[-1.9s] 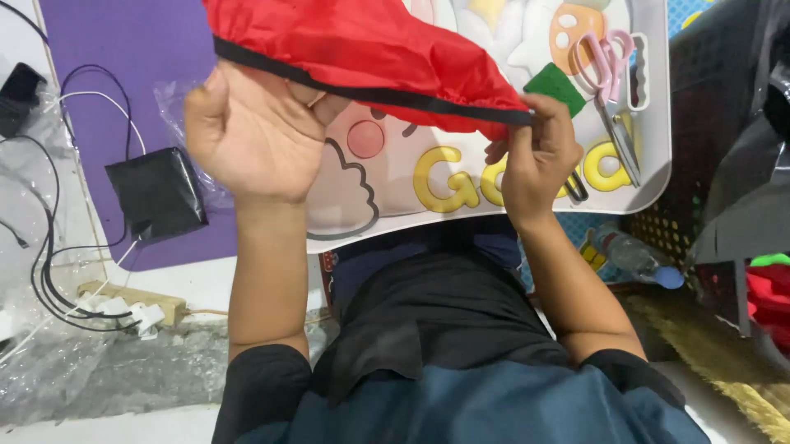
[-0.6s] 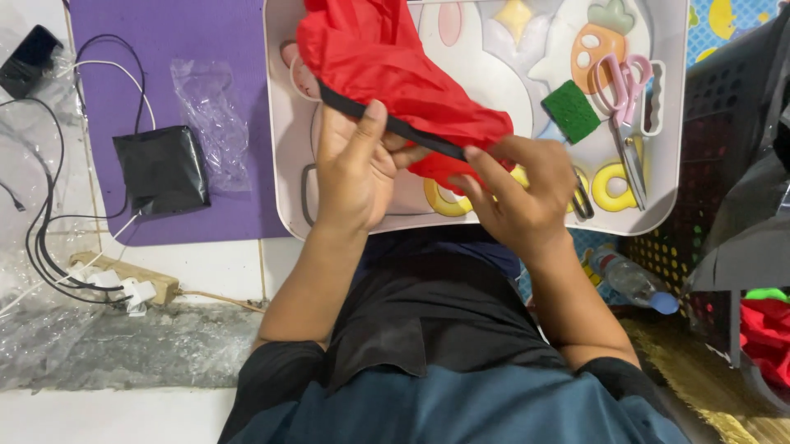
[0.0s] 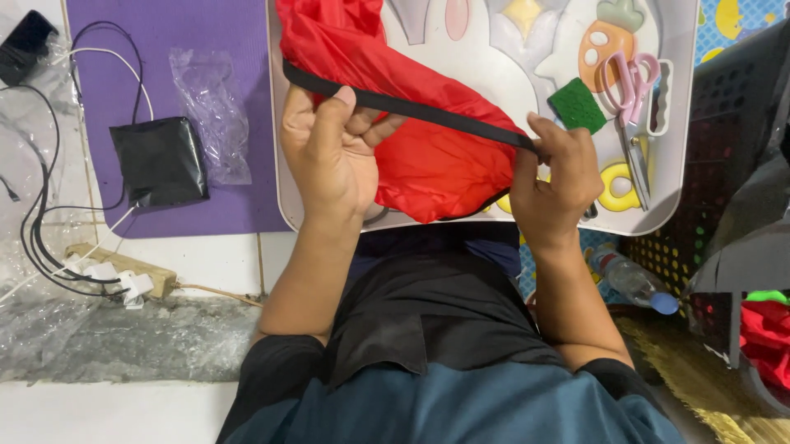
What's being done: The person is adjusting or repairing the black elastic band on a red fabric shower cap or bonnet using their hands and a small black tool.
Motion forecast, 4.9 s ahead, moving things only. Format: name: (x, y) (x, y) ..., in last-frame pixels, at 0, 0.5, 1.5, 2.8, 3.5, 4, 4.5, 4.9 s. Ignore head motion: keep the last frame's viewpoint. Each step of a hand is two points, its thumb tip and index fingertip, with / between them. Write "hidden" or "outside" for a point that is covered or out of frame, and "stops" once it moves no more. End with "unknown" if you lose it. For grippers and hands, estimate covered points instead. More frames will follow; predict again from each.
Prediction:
red fabric cap with black elastic band: (413, 117) (404, 109) (403, 80) (419, 108) (390, 116) (391, 94) (388, 92) (375, 93)
small black thread snips: (590, 210) (590, 210) (590, 210) (590, 210) (590, 210) (590, 210) (590, 210) (578, 194)
left hand: (346, 101)/(336, 63) (315, 59)/(291, 19) (410, 93)/(424, 92) (424, 81)/(433, 66) (389, 88)/(386, 103) (443, 120)/(429, 114) (455, 118)/(460, 116) (445, 111)/(450, 104)
right hand: (532, 148)/(533, 119) (538, 161)/(537, 162) (472, 140)/(498, 122) (500, 136)/(508, 128) (542, 134)/(540, 149) (519, 141)/(513, 139) (492, 167)/(486, 165) (536, 159)/(540, 151)

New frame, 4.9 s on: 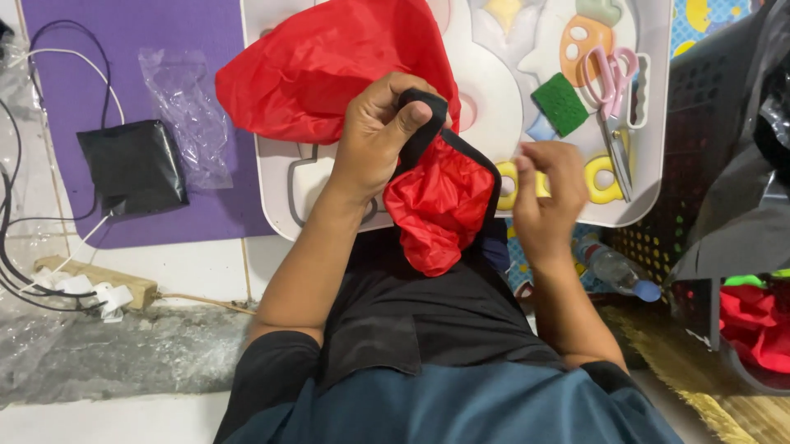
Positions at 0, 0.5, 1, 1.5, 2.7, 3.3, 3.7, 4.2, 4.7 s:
red fabric cap with black elastic band: (358, 96) (342, 99) (342, 103) (353, 101) (355, 103) (356, 104) stops
small black thread snips: (558, 184) (550, 177) (501, 156) (470, 151) (481, 152) (478, 156) stops
left hand: (430, 114)/(434, 106) (417, 123)/(424, 112) (415, 132)/(423, 128) (431, 143)/(440, 137) (445, 137)/(454, 132) (445, 144)/(452, 142) (444, 146)/(451, 145) (447, 148)/(456, 146) (447, 153)/(456, 146)
right hand: (519, 158)/(523, 150) (547, 189)/(563, 171) (492, 167)/(505, 133) (456, 162)/(465, 128) (477, 160)/(481, 135) (467, 162)/(478, 134) (468, 163)/(478, 137) (466, 173)/(476, 140) (469, 171)/(478, 140)

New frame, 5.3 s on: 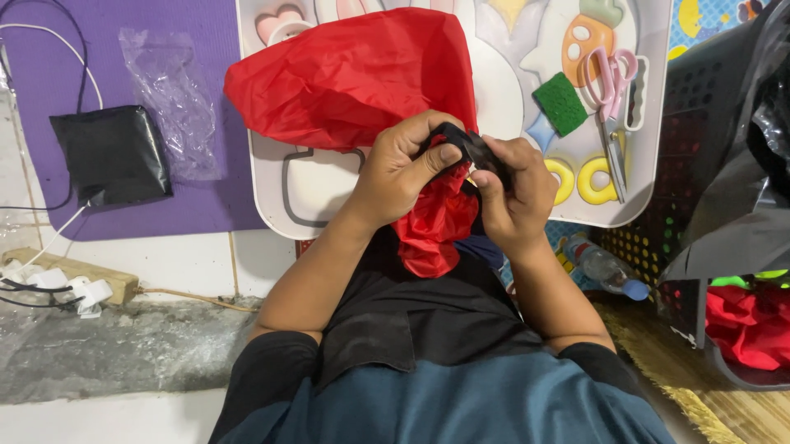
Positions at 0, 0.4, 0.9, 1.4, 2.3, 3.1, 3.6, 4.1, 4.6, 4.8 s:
red fabric cap with black elastic band: (370, 99) (368, 97) (359, 94) (356, 94) (355, 95) (366, 95) stops
small black thread snips: (486, 157) (495, 160) (496, 158) (493, 156) (486, 157) (503, 158) (495, 161) (488, 158) (483, 154) (518, 148)
right hand: (476, 167)/(487, 135) (485, 171)/(493, 140) (483, 169)/(488, 136) (480, 163)/(485, 137) (472, 168)/(477, 134) (499, 167)/(503, 139) (482, 170)/(493, 138) (475, 168)/(486, 134) (472, 160)/(483, 129) (507, 156)/(518, 121)

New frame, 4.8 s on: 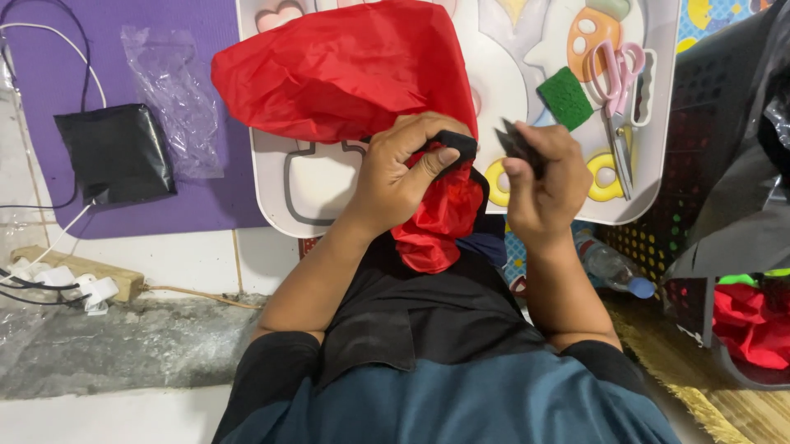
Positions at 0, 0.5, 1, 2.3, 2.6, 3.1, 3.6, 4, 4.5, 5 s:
red fabric cap with black elastic band: (364, 91) (368, 91) (373, 93) (364, 91) (362, 91) (355, 86) (356, 93) (353, 95) (350, 101) (348, 104)
small black thread snips: (520, 146) (493, 154) (508, 160) (522, 146) (502, 169) (511, 166) (488, 158) (481, 152) (475, 156) (503, 153)
left hand: (461, 150)/(470, 143) (455, 148)/(467, 141) (458, 153)/(469, 146) (458, 154)/(468, 146) (462, 158)/(466, 154) (466, 154)/(466, 147) (443, 150)/(448, 134) (441, 148)/(449, 140) (440, 149)/(448, 149) (438, 142)/(446, 150)
right hand: (509, 153)/(520, 117) (481, 168)/(493, 131) (494, 171)/(504, 135) (516, 166)/(517, 132) (467, 160)/(477, 152) (481, 145)/(490, 146) (478, 169)/(499, 132) (478, 159)/(496, 124) (472, 161)/(483, 129) (487, 159)/(501, 123)

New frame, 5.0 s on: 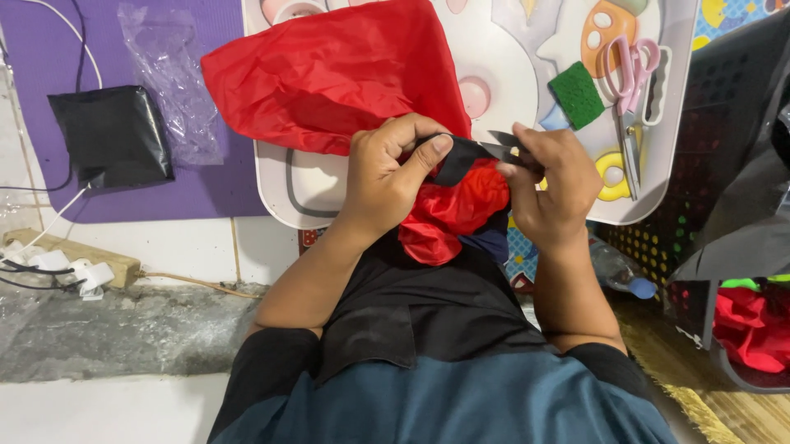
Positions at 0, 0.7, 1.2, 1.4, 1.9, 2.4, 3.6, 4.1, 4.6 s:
small black thread snips: (515, 150) (491, 158) (500, 156) (506, 159) (489, 159) (490, 151) (501, 157) (491, 154) (492, 156)
left hand: (448, 138)/(457, 146) (452, 144)/(462, 153) (450, 141)/(460, 150) (451, 142)/(461, 151) (450, 145)/(459, 156) (461, 161)/(460, 135) (463, 153)/(462, 149) stops
right hand: (498, 157)/(514, 120) (480, 164)/(489, 128) (486, 162)/(495, 127) (496, 166)/(502, 129) (482, 165)/(487, 135) (484, 162)/(494, 129) (488, 163)/(495, 129) (479, 161)/(487, 129) (478, 165)/(488, 129)

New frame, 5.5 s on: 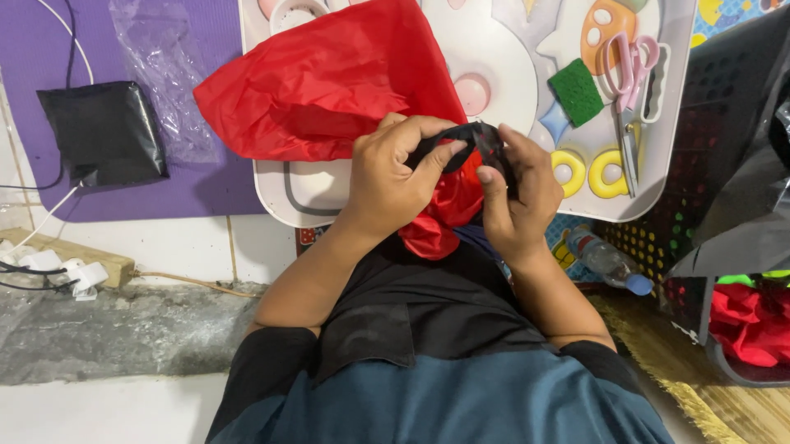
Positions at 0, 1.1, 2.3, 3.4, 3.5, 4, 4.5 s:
small black thread snips: (492, 150) (487, 148) (493, 148) (506, 153) (513, 158) (517, 152) (520, 154)
left hand: (460, 144)/(459, 133) (461, 141)/(460, 132) (456, 151)/(461, 145) (455, 148)/(466, 138) (464, 150)/(468, 135) (447, 129)/(447, 128) (442, 127)/(454, 119)
right hand: (486, 163)/(503, 125) (474, 161)/(495, 132) (487, 154)/(494, 128) (465, 150)/(475, 138) (474, 141)/(482, 136) (497, 163)/(515, 121) (501, 158)/(526, 124)

